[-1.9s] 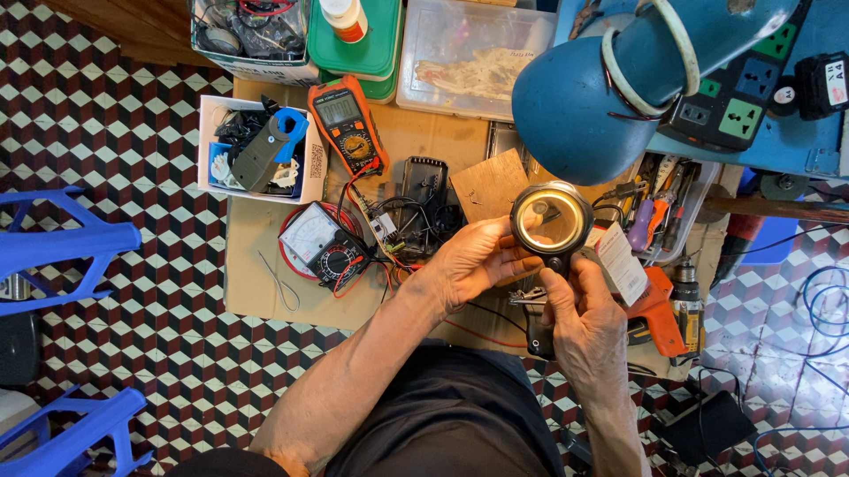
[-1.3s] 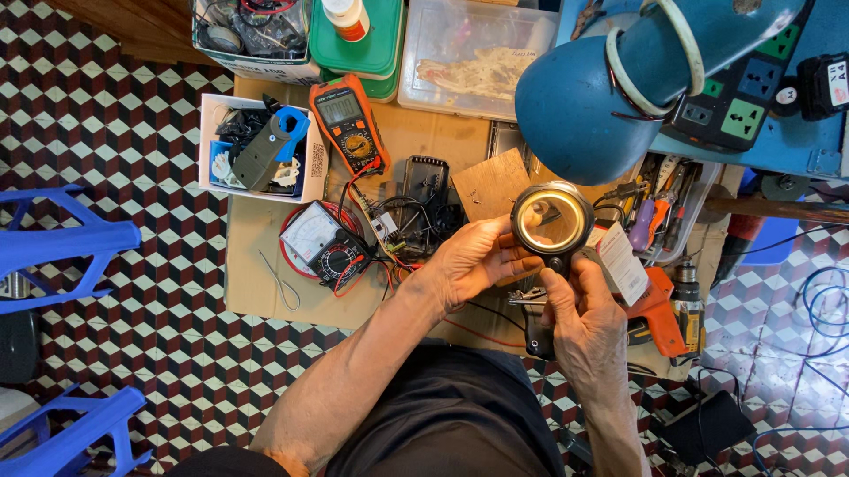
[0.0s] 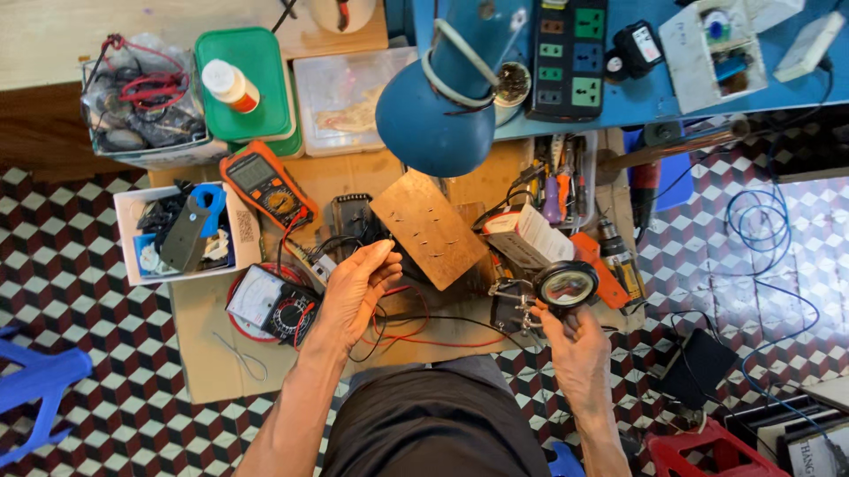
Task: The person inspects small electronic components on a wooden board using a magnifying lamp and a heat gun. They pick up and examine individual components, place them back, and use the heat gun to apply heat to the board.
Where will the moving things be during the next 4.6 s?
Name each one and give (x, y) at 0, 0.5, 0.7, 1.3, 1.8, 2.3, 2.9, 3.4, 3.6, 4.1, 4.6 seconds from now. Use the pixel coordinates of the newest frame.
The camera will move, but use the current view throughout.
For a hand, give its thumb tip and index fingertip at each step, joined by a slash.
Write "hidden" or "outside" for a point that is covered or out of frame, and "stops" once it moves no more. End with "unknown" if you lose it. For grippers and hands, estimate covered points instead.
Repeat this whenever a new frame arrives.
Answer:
helping-hands magnifying glass on stand: (561, 289) (627, 227) (580, 170) (518, 146) (465, 162) (470, 155) (480, 175) stops
small electronic component with wire leads: hidden hidden hidden hidden hidden hidden (450, 275) (441, 259) (441, 257) (449, 250) (437, 246)
left hand: (380, 249)/(390, 247) (409, 260)/(418, 266) (396, 281)/(406, 280) (403, 335)/(406, 326) (409, 342)/(411, 335) (417, 335)/(418, 326) (427, 285)/(428, 277) (431, 269)/(434, 257) (426, 256)/(437, 253) (432, 257)/(436, 250) (424, 257)/(425, 252)
right hand: (544, 313)/(546, 302) (588, 254)/(592, 239) (546, 193)/(548, 181) (494, 155)/(496, 147) (474, 171)/(481, 159) (481, 159)/(485, 144) (473, 271)/(465, 261) (449, 271)/(446, 255) (449, 266)/(447, 252) (464, 248)/(457, 241) (529, 270)/(530, 258)

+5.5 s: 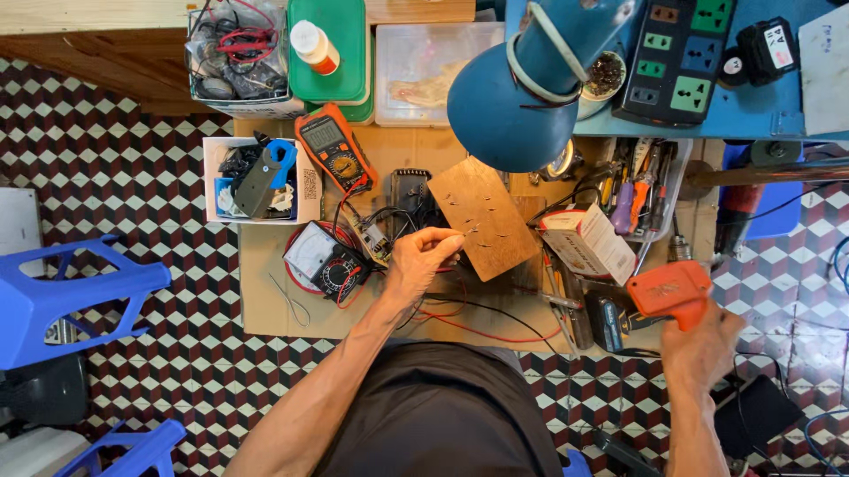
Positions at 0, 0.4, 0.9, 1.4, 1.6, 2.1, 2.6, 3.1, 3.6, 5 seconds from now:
orange soldering gun: (670, 291) (684, 358) (548, 267) (548, 259) stops
small electronic component with wire leads: (468, 233) (476, 206) (480, 200) stops
left hand: (455, 240)/(460, 239) (465, 212)/(466, 211) (473, 200)/(474, 200) stops
right hand: (670, 318)/(706, 294) (631, 323)/(674, 301) (511, 285)/(535, 266) (513, 281)/(542, 252) (512, 281)/(538, 253) (509, 281)/(536, 254) (508, 280)/(535, 253) (509, 280)/(528, 258) (507, 279)/(524, 260) (507, 278)/(521, 259)

